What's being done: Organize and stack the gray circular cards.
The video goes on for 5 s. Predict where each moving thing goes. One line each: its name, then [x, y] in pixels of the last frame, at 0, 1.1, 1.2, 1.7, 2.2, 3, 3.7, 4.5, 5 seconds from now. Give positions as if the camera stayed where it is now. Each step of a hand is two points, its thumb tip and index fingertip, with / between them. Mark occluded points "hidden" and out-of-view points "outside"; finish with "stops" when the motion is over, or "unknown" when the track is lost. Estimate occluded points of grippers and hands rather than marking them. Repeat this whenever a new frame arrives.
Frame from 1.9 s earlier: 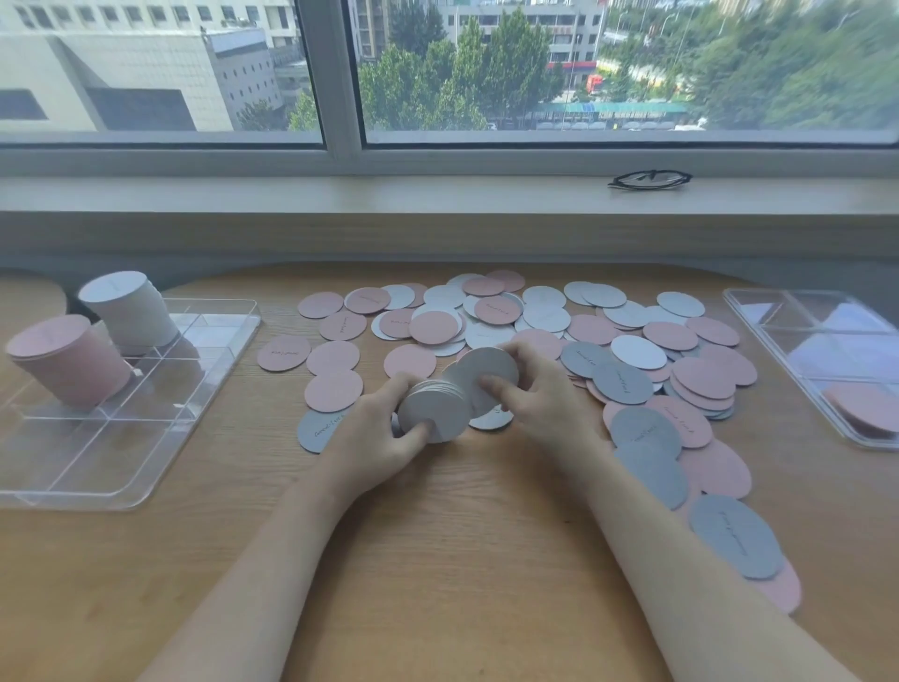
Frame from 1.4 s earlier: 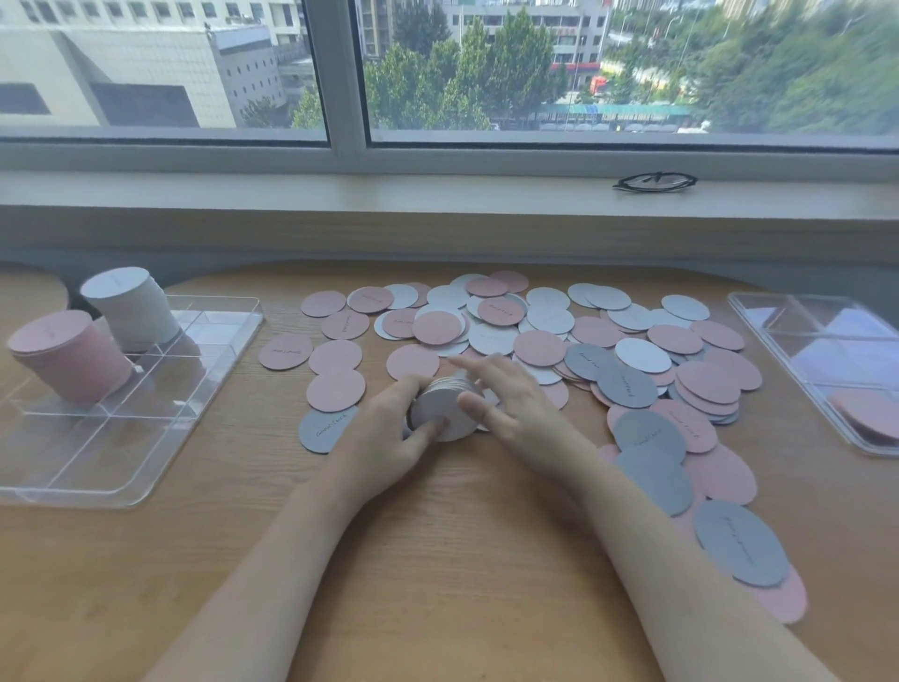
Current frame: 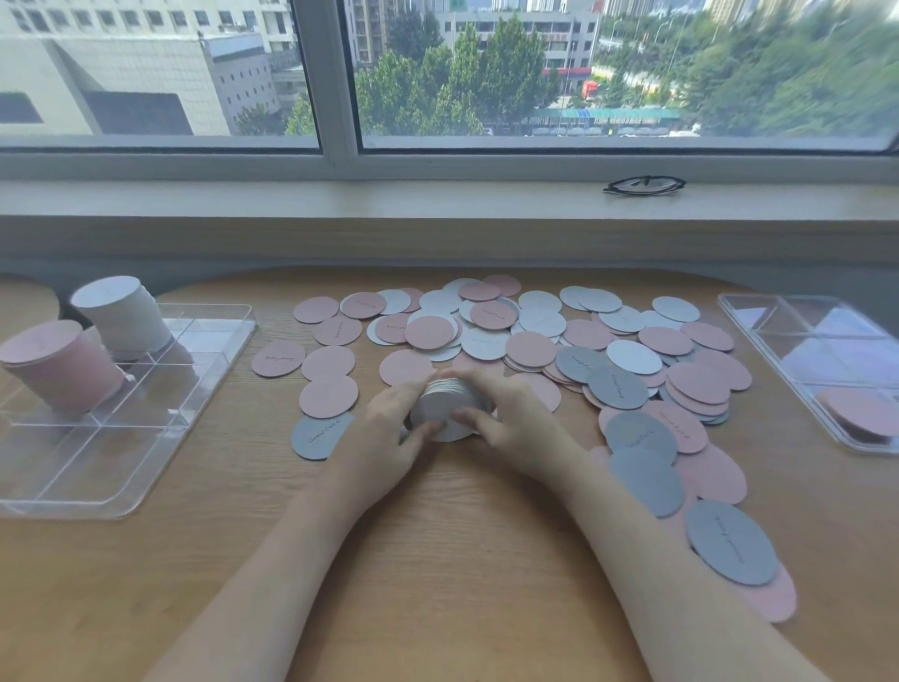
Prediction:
stack of light gray round cards: [449, 402] [501, 391] [499, 392] [498, 394] [498, 393] [497, 395] [495, 393] [500, 402] [499, 403]
light gray round card: [634, 357] [634, 357] [634, 357] [630, 365] [572, 382] [589, 357] [546, 380] [552, 370] [531, 373]
pink round card: hidden hidden hidden hidden [567, 350] [570, 369] hidden hidden hidden
left hand: [439, 416]/[442, 370] [489, 402]/[481, 386] [489, 402]/[481, 385] [489, 405]/[480, 391] [488, 403]/[481, 390] [488, 406]/[480, 391] [488, 403]/[482, 389] [489, 411]/[488, 397] [491, 411]/[494, 392]
right hand: [458, 412]/[441, 374] [626, 341]/[610, 329] [646, 350]/[625, 334] [636, 372]/[635, 346] [578, 392]/[574, 384] [586, 356]/[587, 342] [536, 387]/[541, 371] [552, 371]/[563, 364] [528, 381]/[514, 368]

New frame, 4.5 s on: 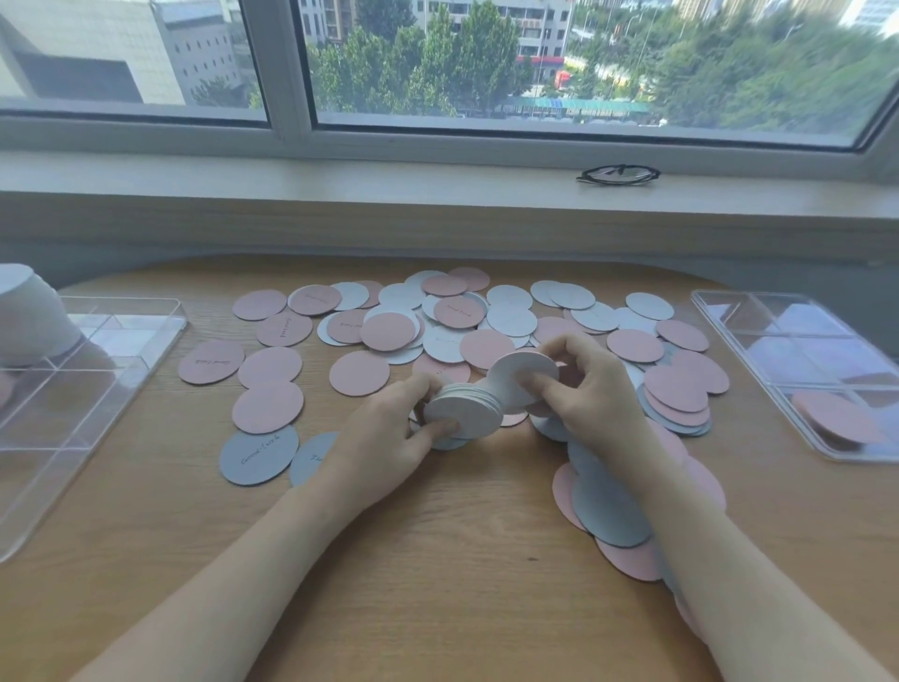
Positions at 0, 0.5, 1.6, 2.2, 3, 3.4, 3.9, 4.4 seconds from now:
light gray round card: [521, 378] [496, 384] hidden hidden hidden hidden hidden hidden
light gray round card: hidden [585, 390] [585, 390] [571, 384] [540, 351] [492, 388] hidden hidden
left hand: [451, 422]/[450, 407] [454, 423]/[457, 400] [452, 417]/[459, 378] [449, 418]/[461, 379] [461, 430]/[468, 399] [464, 431]/[468, 374] [463, 428]/[462, 407] [462, 430]/[459, 411]
right hand: [522, 376]/[534, 370] [495, 389]/[479, 374] [473, 412]/[476, 342] [580, 381]/[587, 384] [559, 349]/[564, 341] [510, 394]/[509, 385] [526, 386]/[509, 390] [595, 411]/[605, 406]

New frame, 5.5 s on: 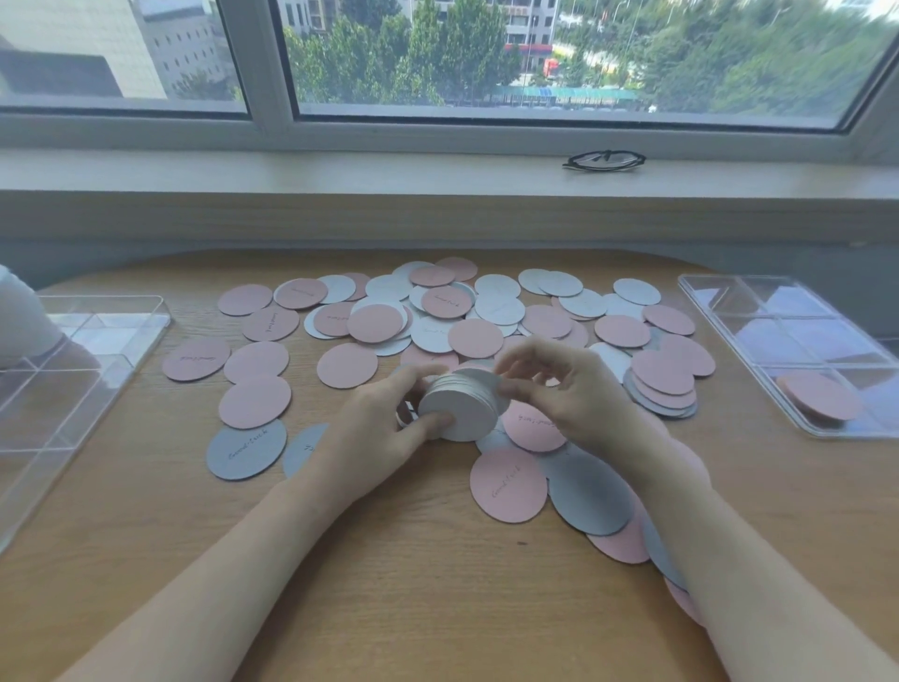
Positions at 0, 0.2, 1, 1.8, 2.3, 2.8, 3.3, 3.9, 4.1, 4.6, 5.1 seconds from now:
stack of light gray round cards: [458, 406] [461, 410] [462, 409] [459, 407] [461, 405] [462, 405] [455, 402] [445, 397] stops
light gray round card: hidden hidden [583, 394] [479, 375] hidden hidden hidden hidden hidden hidden hidden
light gray round card: [611, 363] [611, 363] [611, 363] [611, 363] [605, 357] [602, 353] [484, 372] hidden hidden hidden hidden
light gray round card: [499, 308] [499, 308] [499, 308] [499, 308] [499, 308] [499, 308] [499, 308] [499, 308] [499, 308] [489, 323] [494, 325]
pink round card: hidden hidden hidden [470, 338] [470, 338] [470, 338] [470, 338] [470, 338] [470, 338] [470, 338] [450, 333]
left hand: [447, 417]/[451, 374] [451, 420]/[451, 396] [452, 421]/[449, 402] [451, 419]/[455, 387] [453, 419]/[451, 387] [452, 420]/[450, 388] [446, 413]/[442, 382] [434, 407]/[430, 376] stops
right hand: [496, 385]/[499, 376] [500, 386]/[489, 385] [584, 400]/[594, 382] [488, 380]/[463, 372] [558, 349]/[569, 335] [606, 349]/[609, 360] [515, 355]/[501, 353] [489, 344]/[474, 321] [532, 320]/[502, 289] [483, 323]/[479, 315] [493, 334]/[497, 301]

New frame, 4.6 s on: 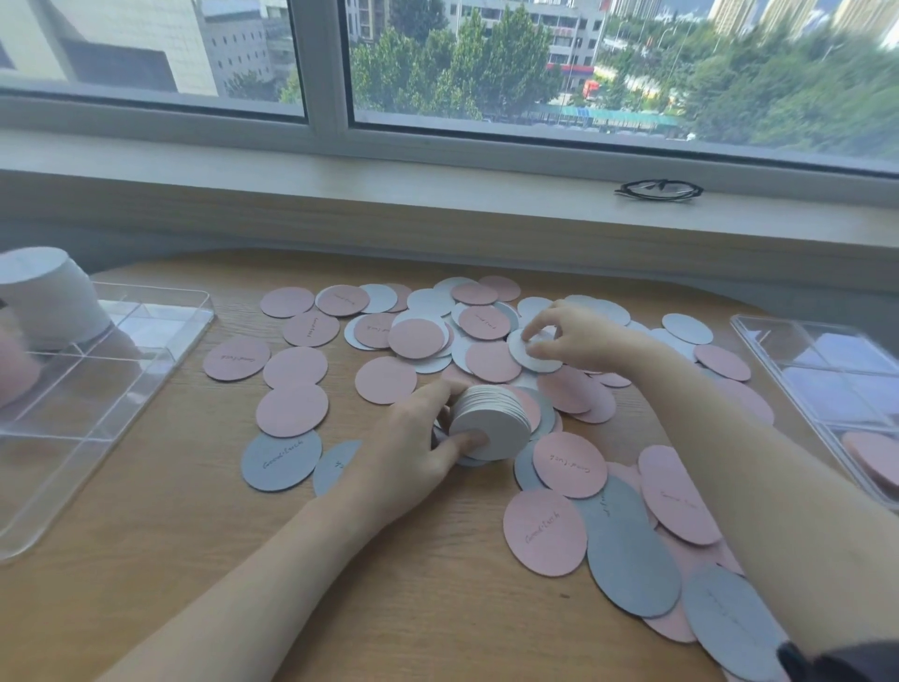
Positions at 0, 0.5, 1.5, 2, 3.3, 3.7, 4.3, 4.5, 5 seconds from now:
light gray round card: hidden hidden [537, 372] hidden hidden [525, 371] [526, 355] [550, 347] [513, 383]
pink round card: [493, 360] [495, 357] [537, 346] [537, 346] [537, 346] [537, 346] [540, 338] [530, 363] [533, 340]
left hand: [479, 434]/[476, 404] [479, 435]/[476, 404] [477, 431]/[484, 386] [483, 442]/[479, 410] [485, 432]/[476, 357] [482, 440]/[493, 371] [479, 438]/[491, 375] [475, 439]/[484, 373] [477, 435]/[473, 367]
right hand: [527, 349]/[523, 339] [537, 362]/[544, 328] [484, 402]/[465, 367] [478, 354]/[512, 356] [487, 412]/[482, 351] [522, 369]/[567, 368] [537, 362]/[555, 350] [566, 347]/[579, 347] [525, 372]/[513, 366]

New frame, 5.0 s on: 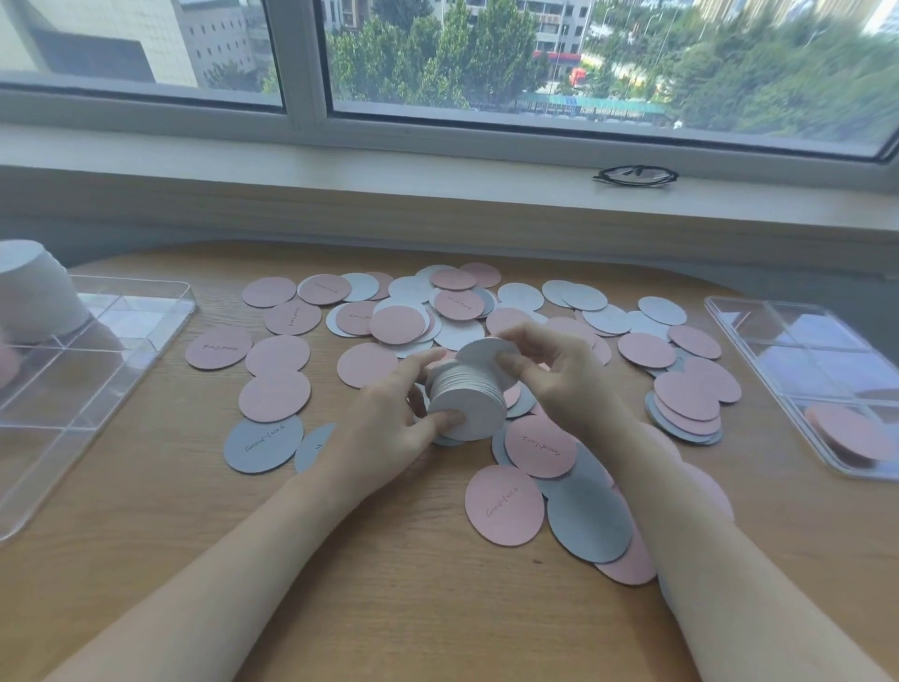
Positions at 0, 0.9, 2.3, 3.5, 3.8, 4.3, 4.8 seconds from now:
stack of light gray round cards: [465, 401] [484, 373] [488, 377] [489, 375] [491, 374] [492, 372] [483, 373]
light gray round card: hidden hidden [389, 318] [407, 343] [418, 343] [403, 328] hidden
left hand: [455, 414]/[450, 349] [406, 346]/[409, 321] [381, 324]/[374, 302] [418, 351]/[408, 335] [420, 353]/[428, 326] [388, 329]/[397, 304] [480, 388]/[475, 337]
right hand: [500, 352]/[489, 347] [479, 389]/[480, 331] [482, 393]/[480, 338] [480, 394]/[480, 347] [482, 394]/[485, 346] [481, 389]/[485, 337] [473, 396]/[474, 327]

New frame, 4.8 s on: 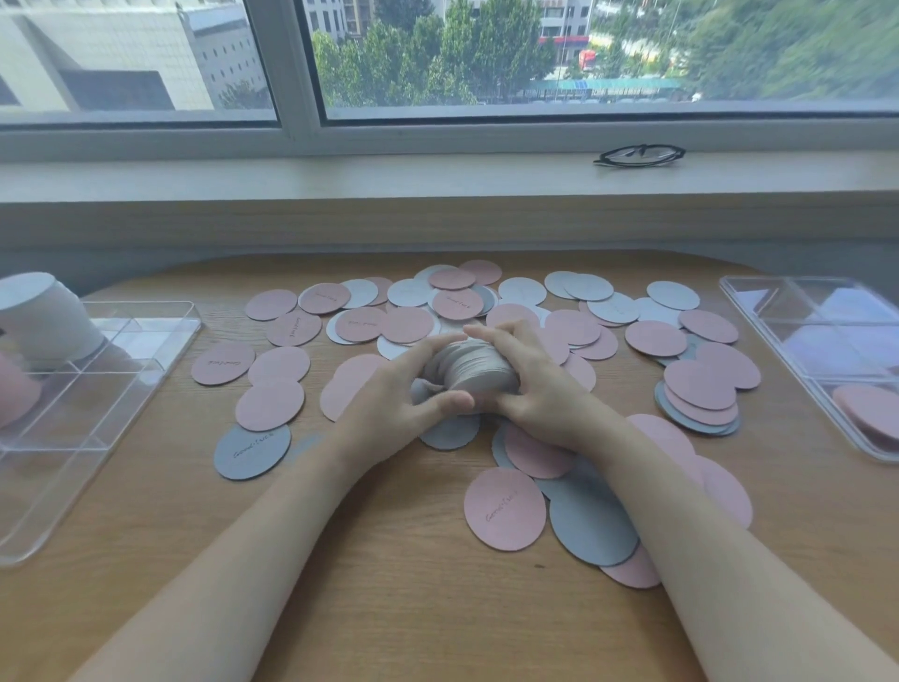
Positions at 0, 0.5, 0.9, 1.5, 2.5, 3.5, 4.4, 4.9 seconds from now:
light gray round card: hidden hidden hidden [411, 342] [415, 338] [428, 341] [428, 349] hidden
left hand: [473, 389]/[467, 337] [481, 382]/[446, 311] [432, 341]/[430, 323] [419, 348]/[415, 320] [402, 336]/[384, 345] [433, 337]/[455, 333] [415, 331]/[425, 338] [426, 354]/[460, 323]
right hand: [469, 396]/[468, 326] [460, 404]/[482, 317] [477, 381]/[488, 340] [484, 383]/[492, 343] [479, 384]/[491, 344] [467, 396]/[477, 343] [470, 393]/[470, 325] [470, 390]/[484, 311]

